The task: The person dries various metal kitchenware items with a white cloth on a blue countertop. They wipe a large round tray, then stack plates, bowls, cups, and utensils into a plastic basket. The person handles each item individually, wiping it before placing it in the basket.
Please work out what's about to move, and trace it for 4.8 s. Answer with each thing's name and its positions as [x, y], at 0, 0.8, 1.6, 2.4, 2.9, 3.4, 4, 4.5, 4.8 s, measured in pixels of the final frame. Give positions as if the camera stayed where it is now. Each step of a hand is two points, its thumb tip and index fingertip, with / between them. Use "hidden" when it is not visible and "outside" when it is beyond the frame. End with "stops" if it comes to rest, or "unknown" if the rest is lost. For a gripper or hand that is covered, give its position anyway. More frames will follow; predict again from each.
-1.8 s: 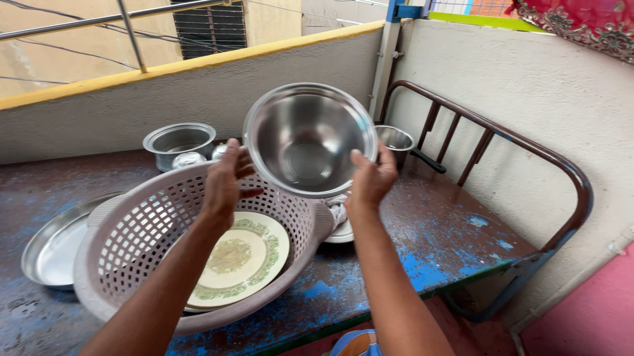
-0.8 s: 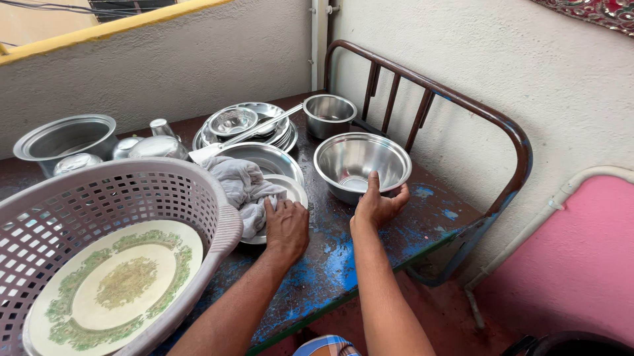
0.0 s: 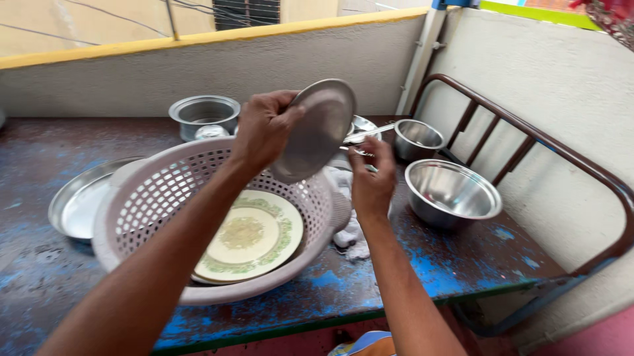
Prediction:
small flat steel plate: [314, 131] [224, 169] [222, 215] hidden hidden hidden hidden hidden hidden
green floral plate: [244, 234] [256, 208] [286, 141] [246, 215] [249, 224] stops
wide deep steel plate: [365, 177] [365, 177] [365, 177] [365, 177] [365, 177] [345, 163] [351, 148] [355, 80] [314, 117]
heart-embossed steel plate: hidden hidden hidden hidden hidden hidden hidden [326, 146] [316, 172]
left hand: [299, 109]/[310, 104] [210, 181]/[225, 170] [224, 229]/[245, 218] [261, 198]/[267, 191] [285, 190]/[293, 173] [311, 158]/[313, 158] [317, 142]/[313, 138] [306, 114]/[295, 107] [260, 108]/[263, 116]
right hand: [348, 150]/[358, 142] [299, 172]/[296, 173] [333, 147]/[338, 132] [296, 206]/[301, 203] [309, 162]/[305, 159] [364, 171]/[381, 161] [367, 138]/[373, 135] [403, 67]/[413, 64] [368, 105]/[370, 116]

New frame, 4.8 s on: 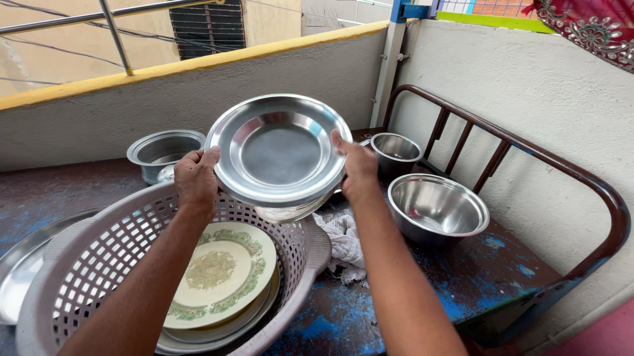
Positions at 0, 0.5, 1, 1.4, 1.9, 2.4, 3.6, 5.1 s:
wide deep steel plate: [279, 150] [283, 189] [321, 175] [450, 185] [476, 214] [449, 203] stops
heart-embossed steel plate: [287, 212] [310, 196] [331, 181] [347, 170] [385, 169] [381, 154] [322, 138] [306, 146]
left hand: [215, 148]/[221, 155] [212, 186]/[223, 194] [282, 174]/[281, 181] [330, 186]/[315, 163] [360, 180]/[349, 162] [349, 172]/[339, 152] [292, 158]/[282, 147] [281, 163]/[273, 148]
right hand: [337, 133]/[341, 142] [333, 175]/[338, 172] [374, 181]/[376, 181] [490, 210]/[508, 210] [513, 228]/[529, 234] [440, 192]/[453, 182] [331, 169]/[356, 180] [317, 175]/[314, 160]

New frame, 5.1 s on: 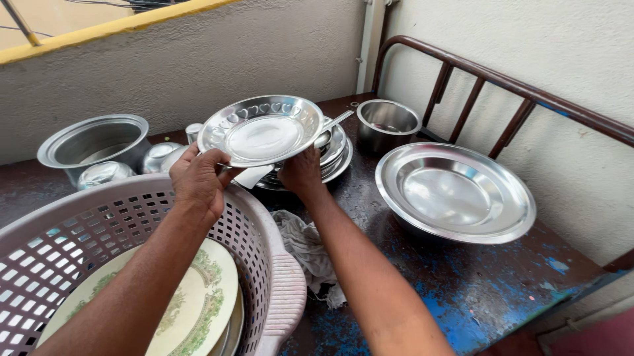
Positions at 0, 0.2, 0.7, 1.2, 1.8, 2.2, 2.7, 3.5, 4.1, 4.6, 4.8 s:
heart-embossed steel plate: [262, 131] [262, 128] [254, 124] [223, 106] [257, 130] [272, 122] [276, 123] [280, 131] [283, 141] [271, 133] [271, 132]
bunch of steel spatulas and ladles: [292, 153] [293, 152] [287, 152] [291, 162] [328, 191] [339, 222] [329, 239] stops
small steel strainer bowl: hidden [288, 150] [288, 150] [288, 150] [288, 150] [288, 150] [288, 150] [344, 174] [366, 189] [361, 179] [361, 179]
left hand: [227, 158]/[216, 137] [228, 158]/[220, 138] [219, 157]/[212, 140] [184, 144]/[177, 130] [216, 170]/[207, 154] [229, 158]/[224, 142] [241, 150]/[232, 138] [252, 161]/[243, 147] [254, 169]/[244, 159] [246, 168]/[234, 159] [247, 166]/[234, 157]
right hand: [286, 164]/[281, 144] [276, 166]/[272, 151] [279, 160]/[272, 154] [289, 167]/[277, 156] [316, 192]/[316, 173] [331, 218]/[323, 208] [334, 192]/[320, 166] [326, 200]/[315, 183] [348, 218]/[348, 188] [293, 187]/[288, 169] [292, 182]/[286, 175]

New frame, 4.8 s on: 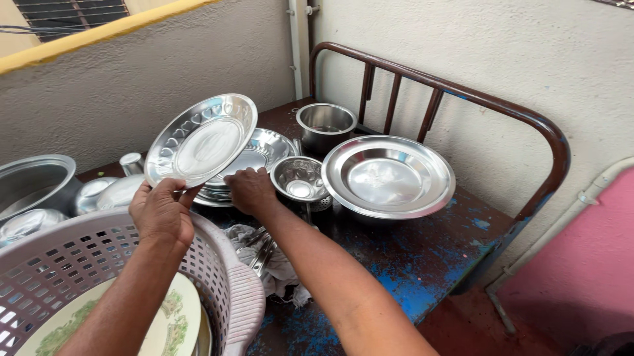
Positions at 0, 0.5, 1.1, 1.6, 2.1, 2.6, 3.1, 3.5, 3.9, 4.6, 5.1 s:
heart-embossed steel plate: [202, 142] [201, 141] [123, 73] [66, 146] [131, 194] [106, 181] [110, 173] [35, 191] outside outside [68, 204]
fluted steel plate: [253, 158] [251, 157] [210, 131] [81, 330] outside [87, 344] [87, 344] [87, 344] [87, 344] [87, 344] hidden
pair of plain steel plates: hidden hidden [232, 161] [232, 161] [232, 161] [232, 161] [230, 146] [186, 168] [133, 125] [67, 340] [90, 337]
left hand: [181, 180]/[166, 173] [179, 180]/[164, 171] [85, 134]/[81, 130] outside [72, 250]/[68, 226] [49, 233]/[39, 215] [54, 221]/[31, 205] outside outside outside outside
right hand: [235, 190]/[228, 184] [229, 186]/[225, 177] [226, 130]/[221, 121] [145, 344]/outside outside [211, 200]/[215, 168] [199, 176]/[205, 178] [191, 173]/[183, 163] [132, 128]/[130, 116] outside [104, 322]/[75, 311]

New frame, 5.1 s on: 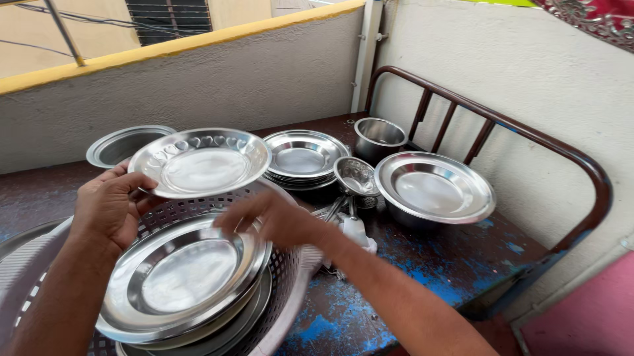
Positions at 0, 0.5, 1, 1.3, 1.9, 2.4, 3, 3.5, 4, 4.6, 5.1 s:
heart-embossed steel plate: [200, 162] [215, 151] [205, 154] [149, 133] [191, 154] [227, 148] [207, 169] [164, 138] [225, 175] [223, 155] [227, 160]
plain steel plate: [300, 155] [300, 155] [297, 150] [265, 162] [188, 266] [198, 261] [198, 261] [198, 261] hidden hidden hidden
plain steel plate: hidden hidden hidden [314, 153] [314, 153] [314, 153] [313, 158] [272, 167] [201, 260] [197, 257] [197, 257]
left hand: [151, 181]/[145, 163] [172, 175]/[162, 164] [162, 182]/[155, 174] [102, 175]/[107, 180] [147, 182]/[135, 163] [192, 175]/[177, 165] [168, 195]/[167, 189] [139, 183]/[142, 178] [169, 187]/[167, 178] [182, 179]/[169, 168] [190, 184]/[180, 169]
right hand: [228, 242]/[212, 230] [289, 178]/[288, 162] [285, 141]/[278, 141] [288, 158]/[270, 150] [216, 318]/[193, 307] [302, 161]/[302, 152] [294, 168]/[290, 175] [285, 167]/[272, 169] [250, 267]/[226, 277] [280, 172]/[271, 172] [296, 183]/[293, 177]

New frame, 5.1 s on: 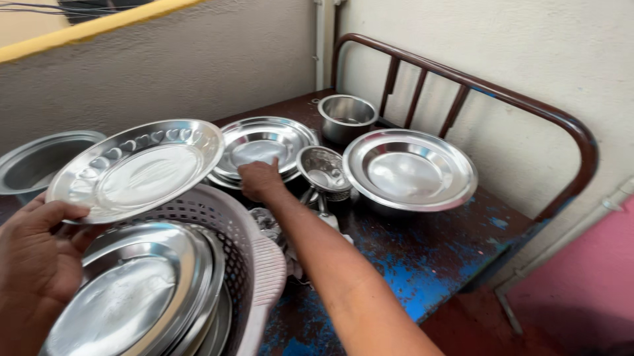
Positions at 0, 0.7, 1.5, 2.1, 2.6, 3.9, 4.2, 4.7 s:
heart-embossed steel plate: [137, 170] [36, 146] [105, 170] [112, 171] [119, 177] [97, 166] [114, 172] [100, 160]
plain steel plate: [261, 147] [166, 165] [102, 303] [106, 295] [106, 295] hidden hidden hidden
ribbed steel plate: hidden [249, 149] [249, 149] [249, 149] [238, 159] [105, 292] stops
shallow steel plate: hidden hidden hidden hidden hidden [248, 155] [248, 155] [234, 150]
left hand: [81, 211]/[69, 190] [11, 220]/[17, 207] [42, 217]/[27, 195] [52, 215]/[36, 190] [60, 218]/[53, 207] [46, 213]/[16, 193] [60, 214]/[38, 190] [49, 203]/[20, 183]
right hand: [244, 184]/[240, 176] [205, 169]/[182, 175] [138, 347]/[108, 327] [237, 184]/[233, 181] [220, 167]/[214, 167] [240, 163]/[238, 158] [229, 187]/[233, 166] [233, 146]/[233, 157]

